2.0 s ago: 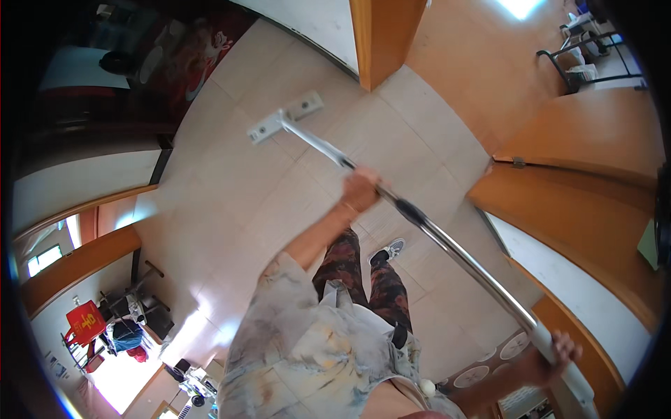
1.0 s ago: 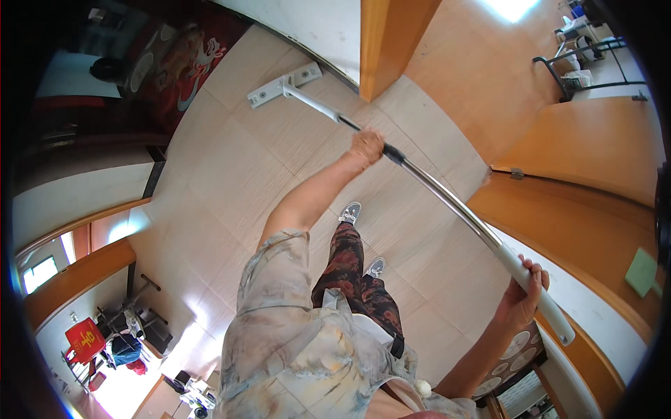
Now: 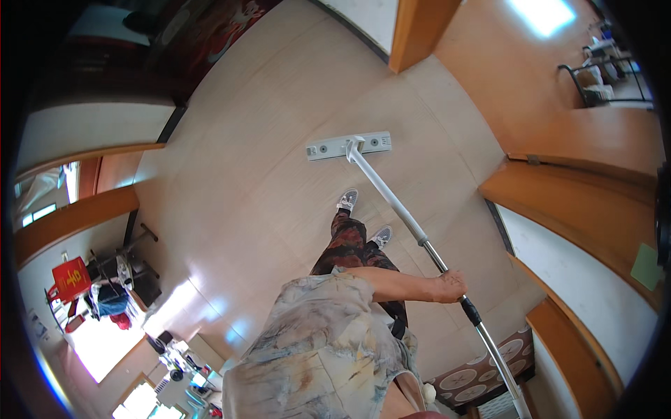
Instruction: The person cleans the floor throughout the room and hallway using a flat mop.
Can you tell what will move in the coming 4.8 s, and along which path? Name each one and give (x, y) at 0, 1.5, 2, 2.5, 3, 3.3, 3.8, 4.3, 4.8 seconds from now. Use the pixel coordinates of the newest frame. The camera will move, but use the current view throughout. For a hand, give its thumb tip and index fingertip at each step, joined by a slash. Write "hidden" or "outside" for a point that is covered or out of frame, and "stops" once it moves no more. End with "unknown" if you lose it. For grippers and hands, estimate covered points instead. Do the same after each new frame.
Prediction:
flat mop with long metal handle: (434, 257) (260, 158) (353, 230) (359, 223) (369, 220) (372, 223) (363, 216) (357, 208) (366, 218)
left hand: (456, 296)/(455, 291) (319, 159)/(313, 159) (401, 246)/(397, 242) (406, 245)/(404, 242) (407, 247)/(407, 243) (404, 251)/(406, 247) (374, 240)/(381, 237) (324, 192)/(330, 195) (334, 185)/(343, 192)
right hand: (554, 409)/(558, 409) (609, 292)/(614, 279) unknown

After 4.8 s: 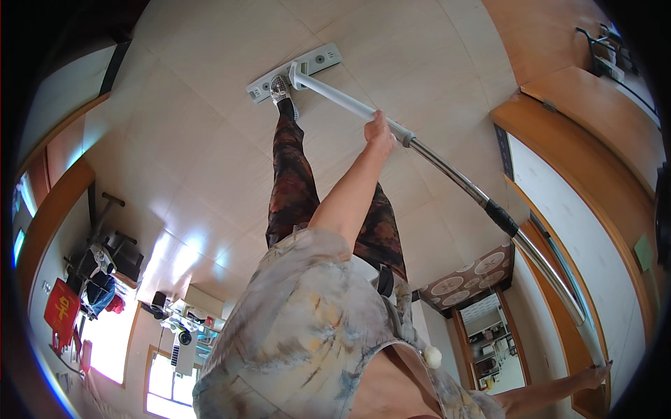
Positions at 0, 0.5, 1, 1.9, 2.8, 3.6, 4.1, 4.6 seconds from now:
flat mop with long metal handle: (432, 158) (434, 158) (432, 153) (435, 160) (195, 66) (56, 95) (202, 77) (357, 170)
left hand: (375, 108)/(385, 117) (387, 112)/(386, 127) (383, 104)/(394, 111) (393, 119)/(394, 123) (206, 47)/(213, 50) (123, 48)/(121, 43) (288, 64)/(281, 61) (404, 187)/(402, 183)
right hand: (606, 364)/(613, 361) (605, 368)/(606, 365) (615, 364)/(610, 363) (610, 351)/(602, 352) (642, 271)/(637, 253) unknown

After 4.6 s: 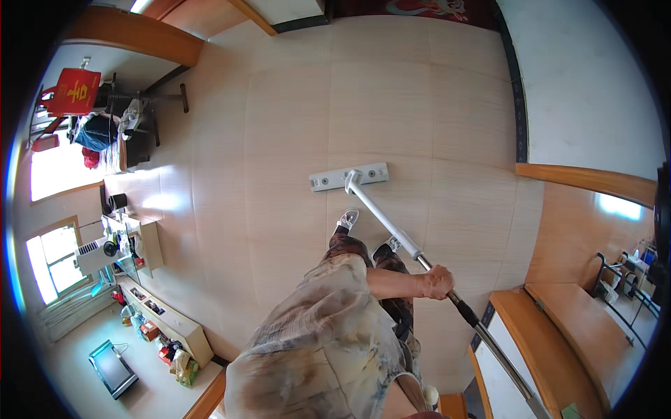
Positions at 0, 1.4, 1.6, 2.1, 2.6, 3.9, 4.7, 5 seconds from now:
flat mop with long metal handle: (427, 264) (356, 264) (404, 304) (421, 349) (429, 292) (418, 383) (470, 378) (419, 397)
left hand: (442, 293)/(441, 291) (373, 268)/(371, 265) (414, 324)/(413, 320) (419, 380)/(419, 378) (415, 277)/(414, 273) (405, 401)/(406, 399) (452, 363)/(454, 362) (401, 395)/(402, 394)

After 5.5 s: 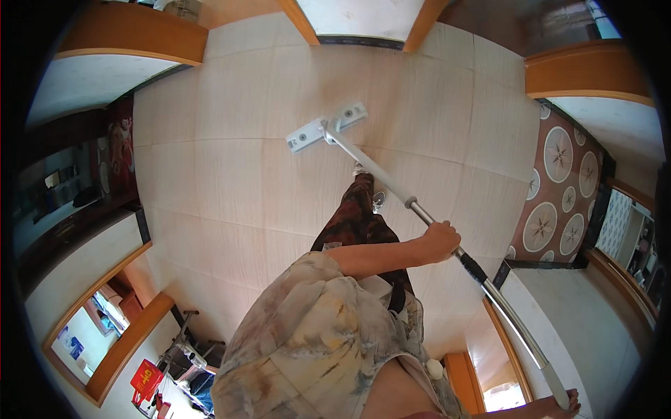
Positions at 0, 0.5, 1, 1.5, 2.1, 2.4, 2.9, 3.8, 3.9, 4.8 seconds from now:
flat mop with long metal handle: (423, 214) (347, 88) (406, 99) (501, 184) (424, 161) (312, 140) (379, 144) (499, 203) (491, 206) (368, 315)
left hand: (447, 251)/(447, 245) (372, 116)/(371, 114) (417, 132)/(416, 130) (516, 211)/(514, 208) (450, 171)/(447, 170) (323, 152)/(319, 147) (404, 148)/(400, 148) (533, 205)/(527, 203) (522, 207)/(517, 205) (391, 277)/(387, 278)
right hand: (575, 414)/(577, 409) (599, 247)/(595, 248) (609, 247)/(607, 250) (627, 317)/(623, 322) (626, 220)/(624, 220) (543, 146)/(540, 141) (622, 163)/(621, 167) unknown

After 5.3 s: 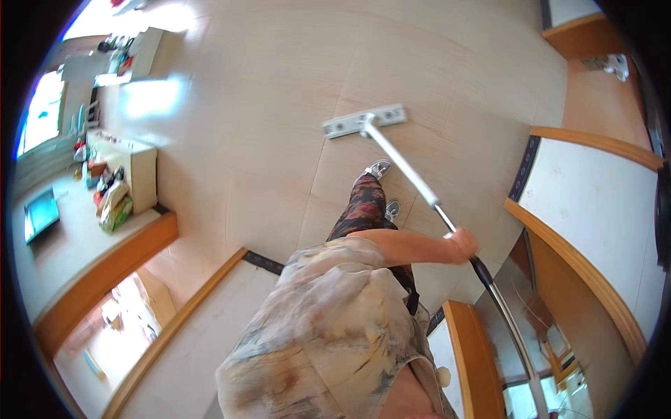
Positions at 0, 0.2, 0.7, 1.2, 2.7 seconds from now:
flat mop with long metal handle: (446, 220) (470, 249) (377, 189) (251, 177) (164, 77)
left hand: (464, 255)/(462, 252) (484, 288)/(482, 282) (414, 211)/(411, 207) (306, 172)/(304, 170) (184, 55)/(185, 55)
right hand: (559, 404)/(560, 403) (569, 391)/(569, 386) (589, 361)/(586, 350) (604, 124)/(599, 107) unknown

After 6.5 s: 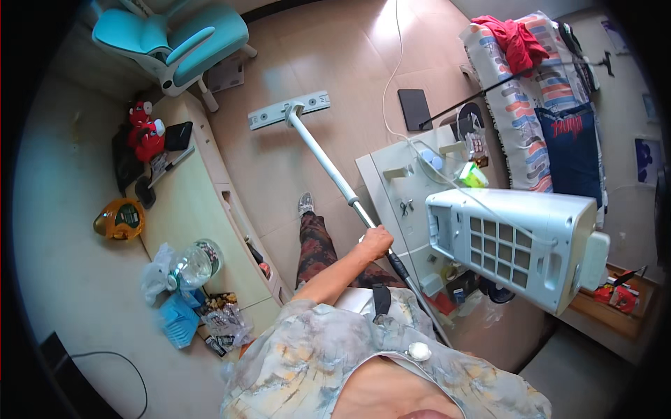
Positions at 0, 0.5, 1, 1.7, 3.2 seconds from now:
flat mop with long metal handle: (364, 215) (350, 147) (361, 81) (375, 15) (326, 110)
left hand: (381, 246)/(381, 246) (361, 181)/(363, 179) (364, 106)/(366, 105) (367, 38)/(369, 36) (311, 126)/(315, 126)

